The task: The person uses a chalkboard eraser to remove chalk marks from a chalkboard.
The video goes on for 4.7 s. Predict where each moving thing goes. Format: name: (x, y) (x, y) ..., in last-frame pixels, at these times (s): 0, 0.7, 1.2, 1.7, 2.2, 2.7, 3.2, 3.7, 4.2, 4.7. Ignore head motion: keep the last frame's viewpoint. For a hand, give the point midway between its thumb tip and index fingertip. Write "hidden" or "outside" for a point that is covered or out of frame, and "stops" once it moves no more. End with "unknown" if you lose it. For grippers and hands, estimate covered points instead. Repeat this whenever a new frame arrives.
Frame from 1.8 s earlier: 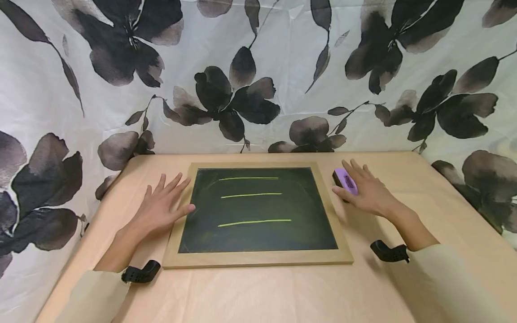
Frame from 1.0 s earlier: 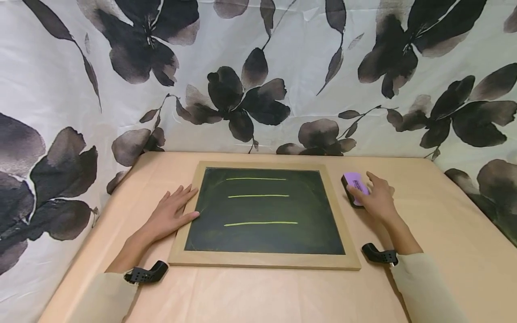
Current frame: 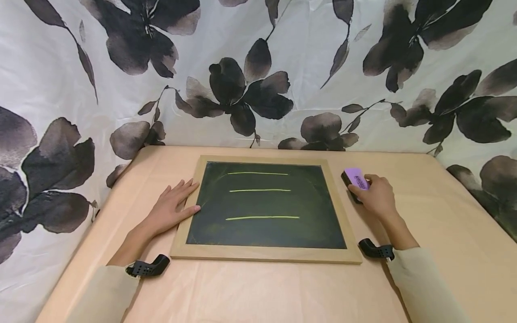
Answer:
purple chalkboard eraser: (356, 183) (312, 171) (303, 169) (298, 169) (284, 168) (267, 167) (244, 166) (234, 168) (235, 171) (269, 171)
right hand: (366, 181) (320, 170) (310, 169) (305, 168) (290, 167) (273, 166) (251, 166) (239, 168) (242, 171) (276, 172)

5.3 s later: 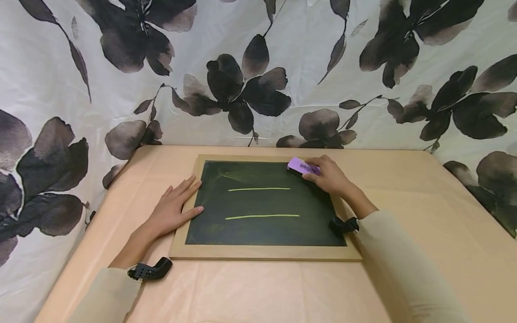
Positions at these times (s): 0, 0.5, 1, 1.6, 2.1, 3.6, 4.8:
purple chalkboard eraser: (304, 169) (301, 167) (283, 168) (264, 169) (243, 167) (232, 178) (298, 184)
right hand: (311, 169) (307, 168) (289, 170) (270, 170) (250, 167) (238, 176) (306, 185)

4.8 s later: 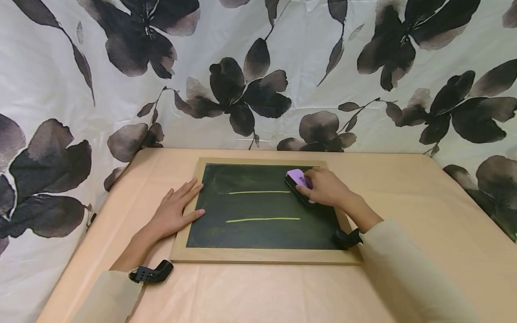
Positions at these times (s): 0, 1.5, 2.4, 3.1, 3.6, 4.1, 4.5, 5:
purple chalkboard eraser: (300, 184) (274, 184) (232, 186) (266, 187) (312, 185) (299, 187) (265, 187) (232, 188)
right hand: (307, 185) (278, 186) (236, 187) (271, 189) (318, 186) (305, 187) (272, 187) (236, 187)

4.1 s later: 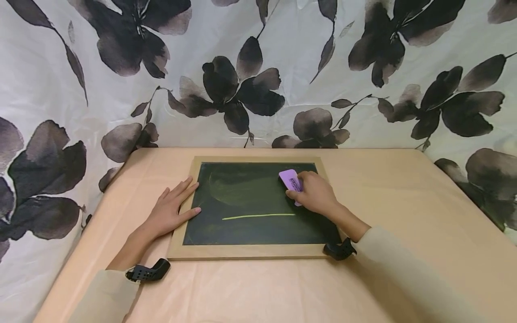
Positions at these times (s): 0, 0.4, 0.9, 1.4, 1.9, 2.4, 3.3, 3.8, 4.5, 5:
purple chalkboard eraser: (292, 186) (259, 186) (225, 187) (214, 194) (265, 181) (307, 197) (302, 200) (286, 201) (239, 208) (225, 215)
right hand: (299, 185) (265, 186) (229, 186) (220, 195) (271, 180) (314, 196) (308, 201) (291, 201) (244, 208) (229, 216)

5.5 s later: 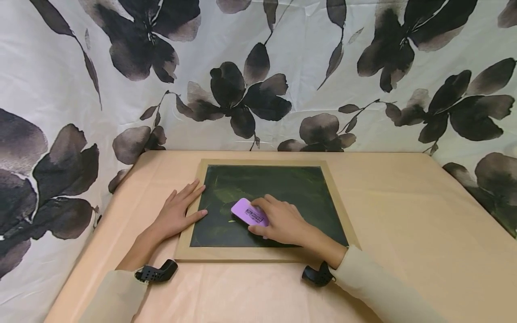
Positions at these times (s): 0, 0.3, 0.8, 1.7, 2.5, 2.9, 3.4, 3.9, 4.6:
purple chalkboard eraser: (251, 216) (284, 207) (315, 205) (266, 208) (234, 211) (235, 224) (272, 230) (319, 216) hidden
right hand: (256, 217) (288, 208) (320, 205) (270, 206) (238, 209) (240, 225) (275, 232) (324, 216) unknown

